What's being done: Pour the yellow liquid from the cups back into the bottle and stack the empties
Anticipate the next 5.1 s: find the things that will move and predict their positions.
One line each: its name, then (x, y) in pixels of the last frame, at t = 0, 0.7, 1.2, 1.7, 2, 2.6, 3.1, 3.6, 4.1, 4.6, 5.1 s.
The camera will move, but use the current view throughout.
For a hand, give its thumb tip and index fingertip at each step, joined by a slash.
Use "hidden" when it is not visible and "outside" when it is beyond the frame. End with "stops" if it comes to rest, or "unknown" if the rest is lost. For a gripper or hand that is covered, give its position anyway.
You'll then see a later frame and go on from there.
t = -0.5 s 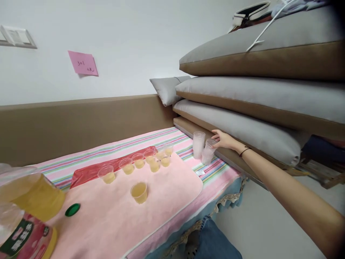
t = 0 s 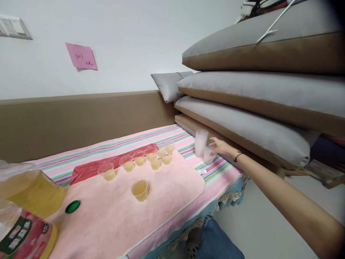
clear plastic cup: (167, 158) (167, 158) (166, 160) (171, 163) (174, 164) (174, 164) (172, 164) (178, 162) (185, 163) (182, 165) (183, 165)
clear plastic cup: (155, 163) (155, 163) (155, 163) (156, 164) (156, 164) (151, 161) (109, 199) (156, 217) (171, 181) (168, 182) (167, 182)
right hand: (211, 155)/(208, 140) (174, 164)/(177, 157) (163, 163)/(168, 154) (170, 162)/(176, 156) (173, 163)/(179, 157) (172, 162)/(179, 155) (170, 164)/(176, 157) (175, 162)/(182, 155) (182, 163)/(187, 153) (179, 165)/(183, 155) (180, 165)/(184, 156)

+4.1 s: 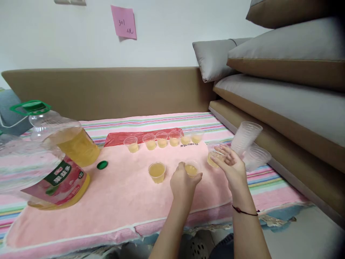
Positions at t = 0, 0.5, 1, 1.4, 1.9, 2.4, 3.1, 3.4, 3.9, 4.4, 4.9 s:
clear plastic cup: (215, 157) (210, 159) (210, 159) (209, 159) (207, 158) (204, 161) stops
clear plastic cup: (132, 145) (132, 145) (132, 145) (131, 147) (139, 143) (166, 147) (173, 153) (174, 155) (176, 156) stops
left hand: (198, 174)/(185, 165) (194, 175)/(178, 160) (129, 148)/(116, 142) (136, 148)/(123, 140) (144, 146)/(136, 136) (171, 156)/(175, 140) (173, 161)/(183, 149) stops
right hand: (212, 156)/(220, 146) (206, 157)/(214, 147) (207, 158)/(214, 148) (204, 158)/(212, 148) (202, 159)/(209, 147) (199, 163)/(205, 149) (196, 166)/(200, 151) stops

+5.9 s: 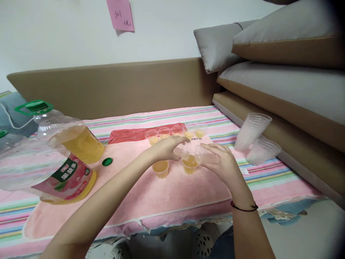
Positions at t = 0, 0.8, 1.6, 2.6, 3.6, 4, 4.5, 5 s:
clear plastic cup: (206, 156) (208, 150) (175, 126) (156, 129) (156, 129) (155, 129) (145, 131) (151, 129)
clear plastic cup: (181, 150) (177, 146) (135, 132) (142, 132) (145, 131) (137, 133) (121, 161) (117, 173)
left hand: (177, 156)/(190, 144) (180, 156)/(182, 141) (140, 135)/(137, 125) (143, 137)/(146, 126) (141, 135)/(148, 130) (141, 137)/(137, 131) (127, 160)/(121, 152) (123, 175)/(116, 164)
right hand: (202, 159)/(200, 145) (200, 155)/(207, 140) (168, 128)/(176, 118) (156, 130)/(150, 126) (157, 129)/(150, 123) (157, 129)/(148, 124) (144, 129)/(139, 132) (151, 131)/(147, 124)

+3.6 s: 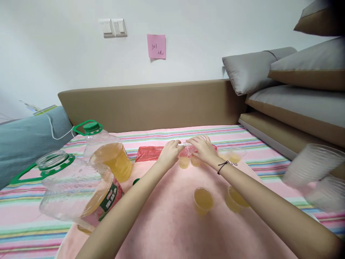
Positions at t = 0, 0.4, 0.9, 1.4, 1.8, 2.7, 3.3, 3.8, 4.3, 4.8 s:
clear plastic cup: (192, 149) (192, 149) (182, 151) (189, 150) (185, 169) (167, 211) (169, 222) outside outside (342, 181)
clear plastic cup: (181, 150) (172, 152) (159, 183) (158, 199) (164, 203) (166, 213) (165, 224) (343, 188) outside (338, 185)
left hand: (177, 155)/(184, 150) (176, 157)/(172, 150) (167, 184)/(157, 173) (166, 204)/(156, 188) (174, 210)/(163, 189) (174, 222)/(163, 198) (182, 238)/(163, 194) (165, 209)/(159, 185) (171, 196)/(165, 179) (171, 195)/(165, 178)
right hand: (194, 150)/(186, 143) (194, 150)/(185, 144) (182, 149)/(176, 152) (189, 152)/(184, 144) (181, 174)/(182, 159) (172, 225)/(172, 174) (177, 234)/(173, 185) outside outside outside/(344, 155)

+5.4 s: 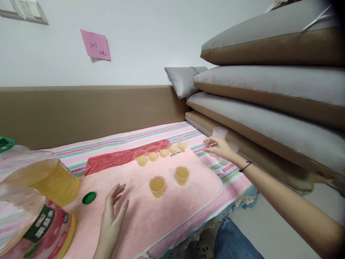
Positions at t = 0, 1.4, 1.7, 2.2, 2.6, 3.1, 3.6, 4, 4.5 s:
clear plastic cup: (141, 158) (137, 161) (133, 158) (139, 153) (141, 152) (143, 151) (144, 151) stops
clear plastic cup: (182, 145) (175, 139) (165, 145) (162, 147) stops
left hand: (124, 198)/(117, 186) (142, 161)/(134, 155) (138, 158)/(131, 152) (144, 154)/(139, 146) (146, 155)/(142, 145) (146, 155)/(144, 144) (147, 155)/(145, 144) stops
right hand: (206, 147)/(208, 142) (172, 138)/(175, 132) (161, 144)/(164, 137) (157, 150)/(160, 143) (157, 151)/(159, 144) (155, 152)/(159, 145) stops

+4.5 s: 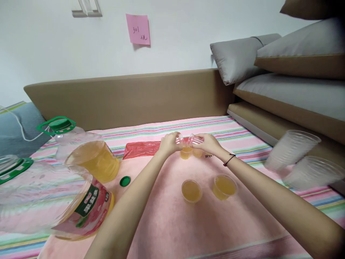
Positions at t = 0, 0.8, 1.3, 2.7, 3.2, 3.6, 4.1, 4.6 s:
clear plastic cup: (180, 142) (181, 137) (193, 138) (187, 135) (192, 146) (200, 166) (204, 176) (216, 178)
clear plastic cup: (197, 142) (210, 136) (214, 138) (215, 136) (229, 130) (236, 184) outside (297, 255)
left hand: (182, 148)/(181, 135) (188, 139)/(180, 129) (196, 144)/(196, 131) (198, 139)/(189, 128) (209, 160)/(196, 141) (257, 224)/(223, 177) outside/(238, 208) outside/(259, 199)
right hand: (192, 146)/(193, 142) (208, 134)/(211, 129) (209, 143)/(208, 131) (208, 137)/(212, 130) (231, 130)/(227, 121) (250, 206)/(232, 158) unknown

